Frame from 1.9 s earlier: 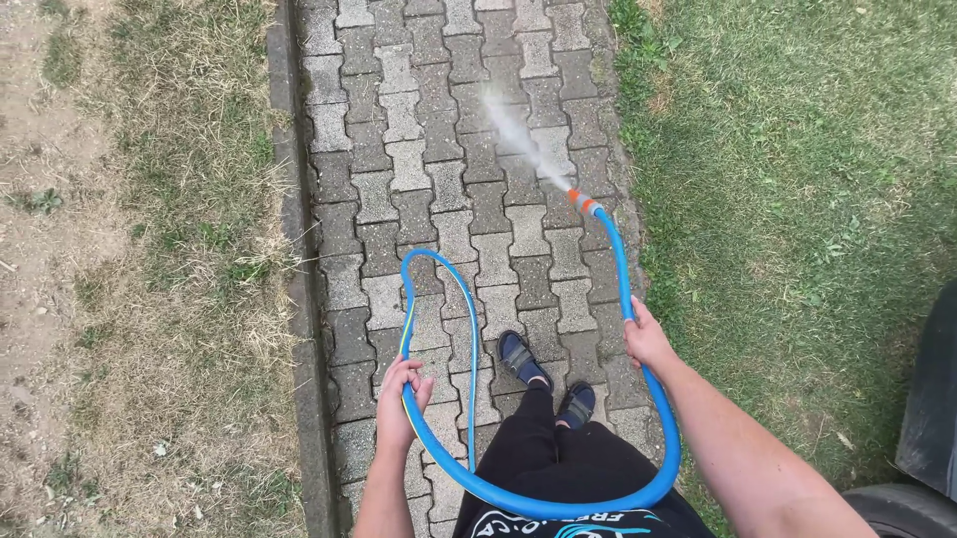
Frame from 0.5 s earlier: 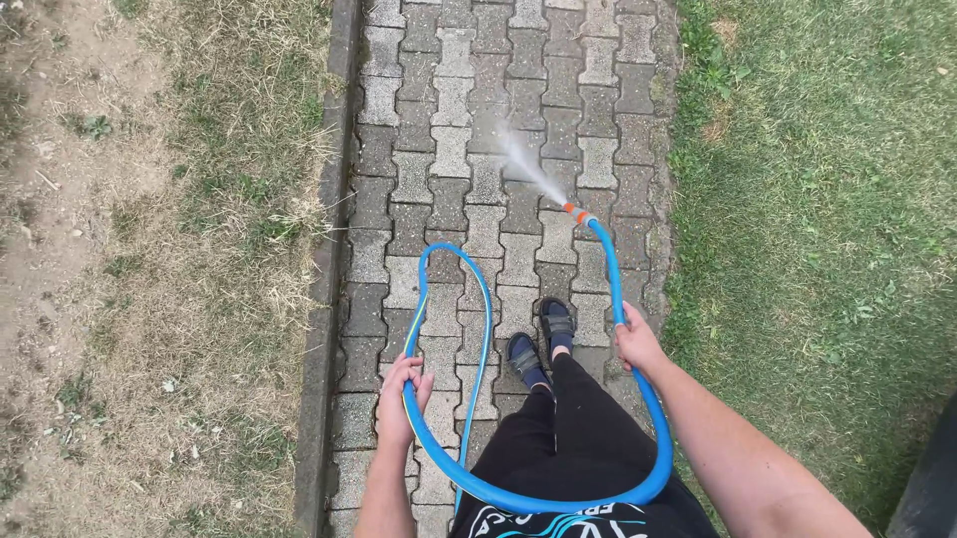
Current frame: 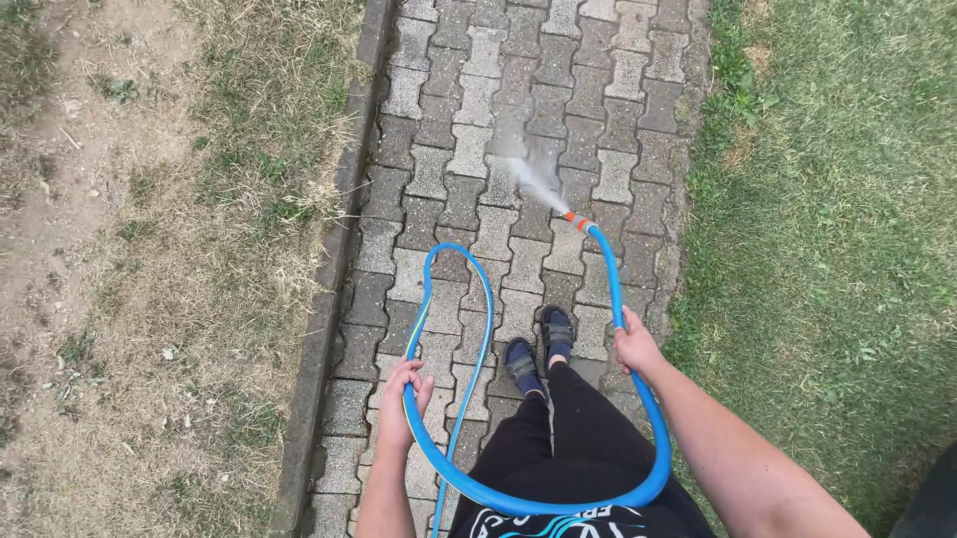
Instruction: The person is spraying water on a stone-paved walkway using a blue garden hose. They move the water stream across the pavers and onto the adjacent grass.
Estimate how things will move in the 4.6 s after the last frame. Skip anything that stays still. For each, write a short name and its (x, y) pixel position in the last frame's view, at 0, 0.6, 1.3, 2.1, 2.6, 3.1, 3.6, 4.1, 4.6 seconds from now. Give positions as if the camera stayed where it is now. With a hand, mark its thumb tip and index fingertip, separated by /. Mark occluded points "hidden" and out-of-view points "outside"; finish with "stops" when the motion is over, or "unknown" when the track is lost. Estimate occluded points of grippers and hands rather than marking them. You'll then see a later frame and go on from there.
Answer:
blue garden hose with orange nozzle: (550, 510) (570, 482) (588, 446) (528, 442) (449, 418) (401, 416) (371, 400) (359, 393) (359, 392)
left hand: (430, 379)/(419, 392) (438, 368)/(430, 382) (456, 343)/(449, 355) (387, 339)/(382, 354) (316, 315)/(313, 324) (279, 323)/(278, 334) (256, 306)/(256, 316) (249, 296)/(251, 305) (248, 288)/(249, 299)
right hand: (618, 329)/(625, 305) (621, 301)/(628, 273) (624, 263)/(627, 237) (557, 259)/(558, 231) (500, 236)/(503, 211) (437, 237)/(438, 210) (422, 211)/(431, 182) (419, 208)/(431, 178) (433, 205)/(445, 176)

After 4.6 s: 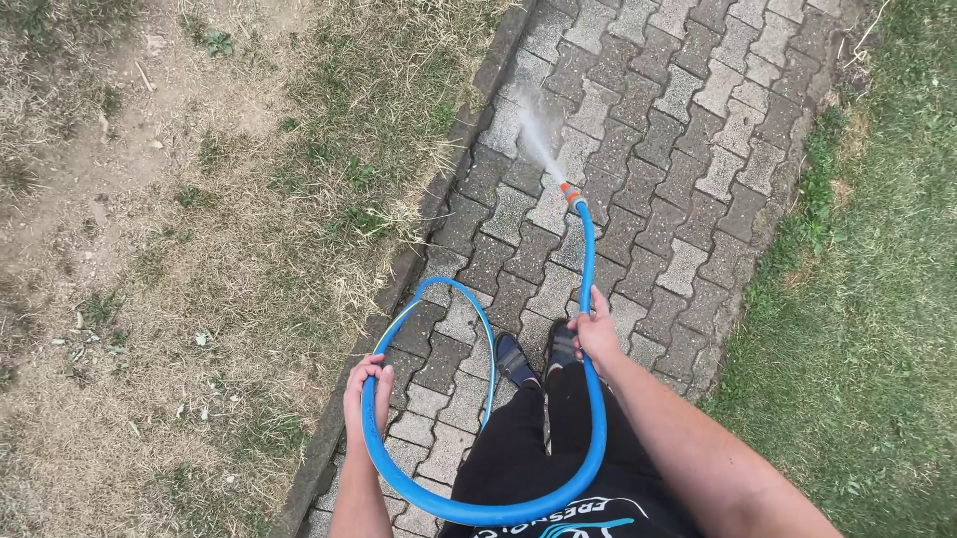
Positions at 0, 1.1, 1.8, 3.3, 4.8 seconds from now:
blue garden hose with orange nozzle: (493, 516) (541, 426) (570, 363) (482, 346) (454, 319)
left hand: (390, 369)/(388, 379) (430, 289)/(428, 300) (451, 248)/(449, 255) (408, 218)/(404, 231) (414, 176)/(412, 187)
right hand: (581, 317)/(595, 287) (614, 229)/(625, 199) (642, 165)/(661, 135) (606, 214)/(626, 195) (586, 225)/(603, 208)

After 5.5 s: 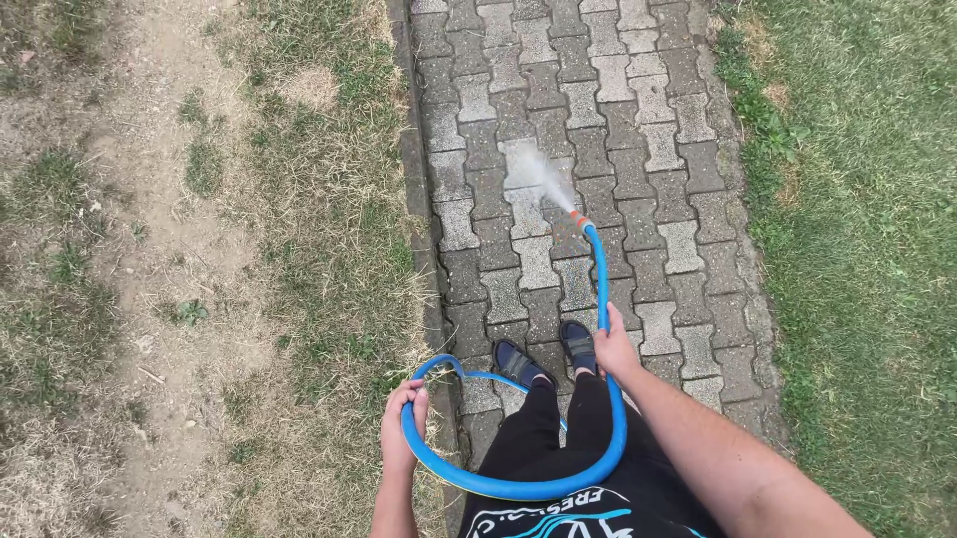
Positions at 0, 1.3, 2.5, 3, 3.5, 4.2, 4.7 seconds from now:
blue garden hose with orange nozzle: (526, 490) (531, 484) (533, 496) (533, 493) (536, 493) (557, 484) (588, 475)
left hand: (424, 393)/(424, 407) (440, 382)/(437, 396) (446, 387)/(441, 401) (444, 388)/(441, 402) (446, 385)/(442, 398) (480, 366)/(471, 379) (507, 356)/(497, 368)
right hand: (601, 331)/(611, 304) (634, 345)/(648, 318) (633, 334)/(643, 303) (633, 325)/(645, 295) (639, 326)/(654, 297) (671, 349)/(684, 322) (695, 337)/(709, 311)

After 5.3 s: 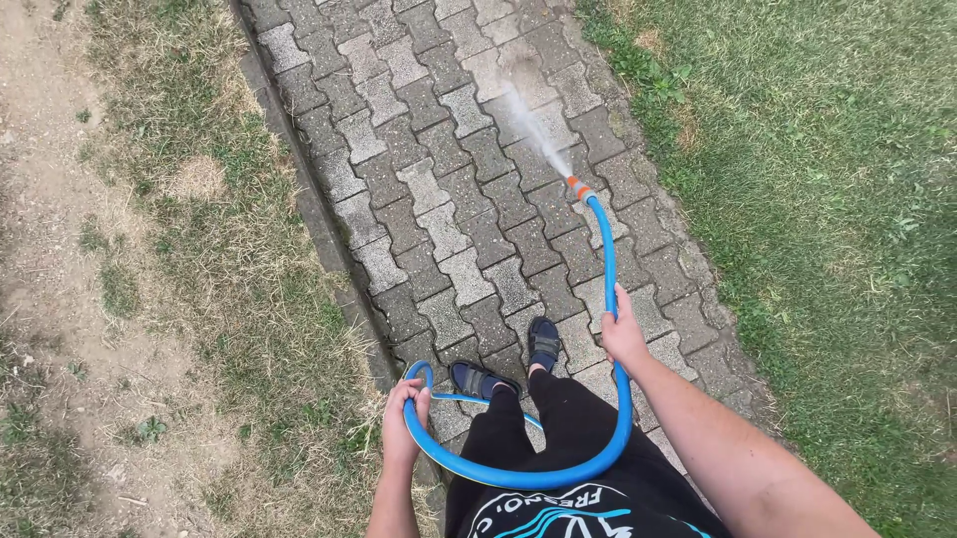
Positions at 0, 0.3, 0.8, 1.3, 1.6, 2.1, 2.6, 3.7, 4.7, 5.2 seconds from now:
blue garden hose with orange nozzle: (532, 481) (558, 459) (577, 445) (566, 416) (543, 389) (508, 347) (493, 314) (606, 261) (687, 200) (667, 116)
left hand: (427, 391)/(421, 408) (445, 373)/(445, 387) (468, 351)/(465, 362) (463, 321)/(460, 334) (446, 299)/(442, 313) (419, 259)/(419, 272) (413, 208)/(411, 225) (511, 166)/(492, 182) (593, 107)/(578, 117) (558, 60)/(538, 72)
right hand: (609, 315)/(619, 284) (637, 313)/(646, 286) (653, 306)/(661, 279) (638, 284)/(650, 256) (617, 255)/(628, 231) (589, 218)/(604, 193) (585, 199)/(602, 182) (684, 155)/(694, 149) (752, 108)/(756, 102) (732, 20)/(735, 18)

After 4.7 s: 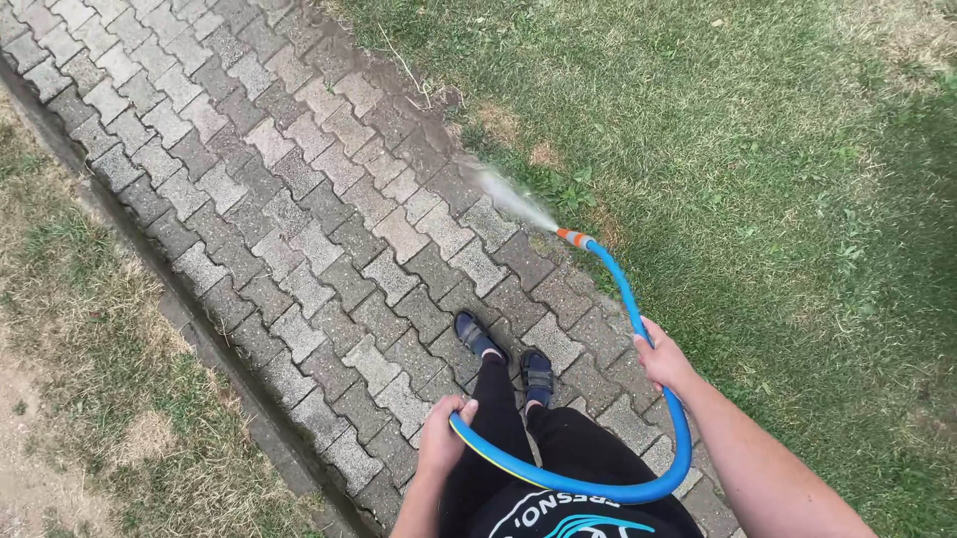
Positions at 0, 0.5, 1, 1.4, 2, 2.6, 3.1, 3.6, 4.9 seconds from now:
blue garden hose with orange nozzle: (595, 490) (551, 394) (512, 274) (563, 158) (636, 115) (644, 158) (633, 164) (614, 180) (576, 262)
left hand: (475, 404)/(463, 420) (431, 346)/(415, 367) (344, 243)/(343, 281) (378, 23)/(376, 69) (479, 24)/(474, 68) (489, 108)/(487, 141) (474, 142)/(477, 174) (456, 177)/(461, 207) (448, 281)/(453, 298)
right hand: (636, 339)/(641, 318) (588, 256)/(593, 240) (560, 209)/(567, 197) (598, 127)/(605, 128) (626, 69)/(629, 73) (618, 60)/(614, 54) (593, 48)/(594, 35) (558, 45)/(558, 31) (506, 102)/(503, 78)

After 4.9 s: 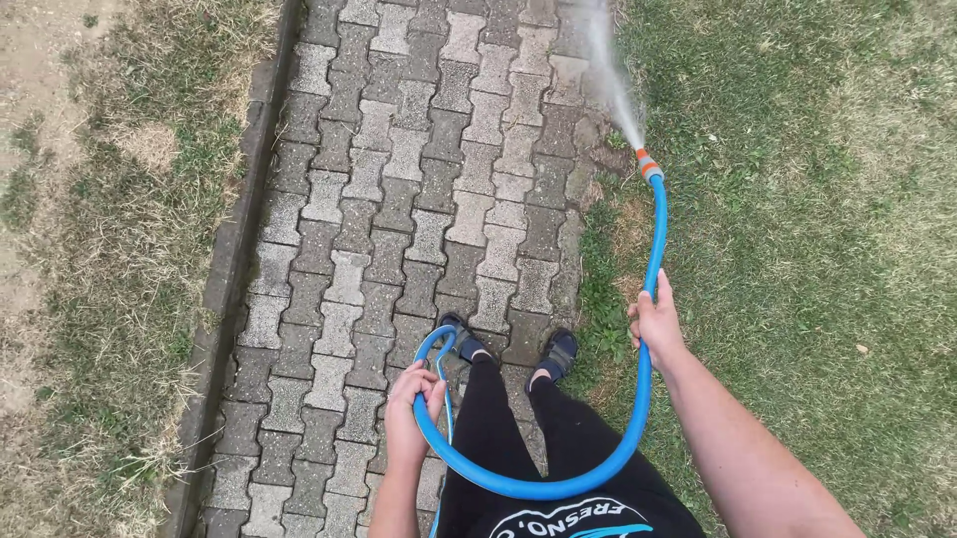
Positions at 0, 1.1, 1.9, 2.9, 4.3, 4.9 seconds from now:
blue garden hose with orange nozzle: (538, 490) (448, 488) (413, 484) (374, 494) (354, 490) (344, 484)
left hand: (441, 384)/(428, 404) (354, 399)/(343, 408) (324, 402)/(312, 411) (277, 407)/(269, 420) (256, 410)/(249, 420) (247, 410)/(243, 419)
right hand: (643, 294)/(665, 270) (551, 297)/(572, 270) (509, 290)/(528, 264) (456, 322)/(470, 295) (435, 314)/(442, 307) (429, 299)/(436, 296)

